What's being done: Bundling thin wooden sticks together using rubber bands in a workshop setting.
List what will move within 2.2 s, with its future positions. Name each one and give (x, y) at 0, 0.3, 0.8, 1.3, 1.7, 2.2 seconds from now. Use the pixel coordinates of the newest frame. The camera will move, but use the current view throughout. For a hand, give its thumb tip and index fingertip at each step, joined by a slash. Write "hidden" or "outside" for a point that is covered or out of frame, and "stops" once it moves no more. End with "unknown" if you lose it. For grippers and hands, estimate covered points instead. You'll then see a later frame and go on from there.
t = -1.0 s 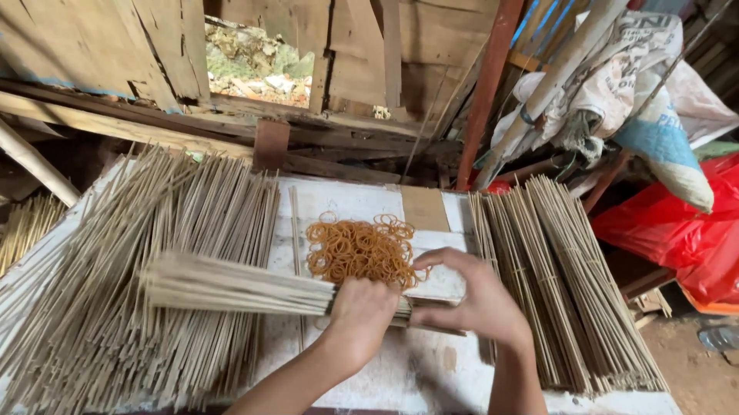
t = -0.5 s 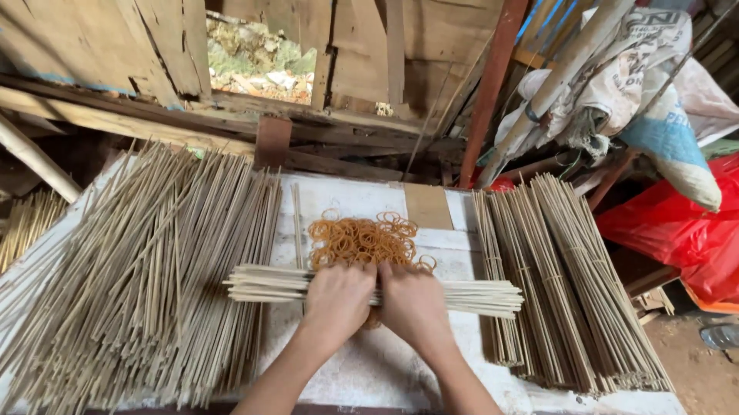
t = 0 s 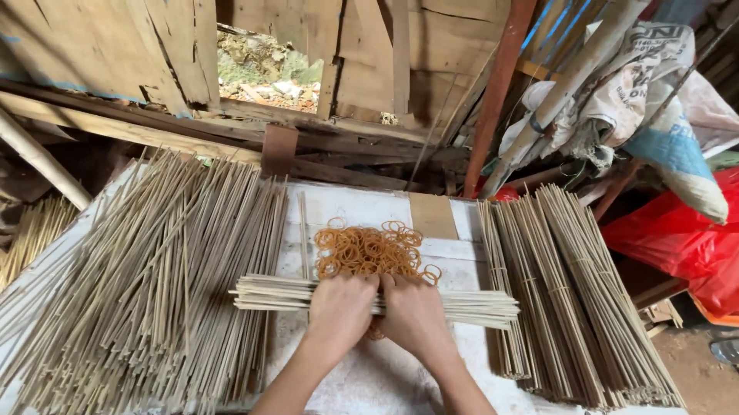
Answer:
banded bundle of thin wooden sticks: (376, 301) (384, 306) (373, 308) (364, 276) (428, 256) (487, 274)
left hand: (352, 292)/(361, 294) (361, 296)/(373, 292) (352, 302)/(354, 308) (345, 286)/(369, 234) (461, 303)/(454, 299) (477, 296)/(476, 273)
right hand: (398, 307)/(386, 292) (372, 325)/(391, 293) (394, 311)/(393, 302) (409, 346)/(425, 320) (450, 339)/(462, 294) (488, 319)/(490, 285)

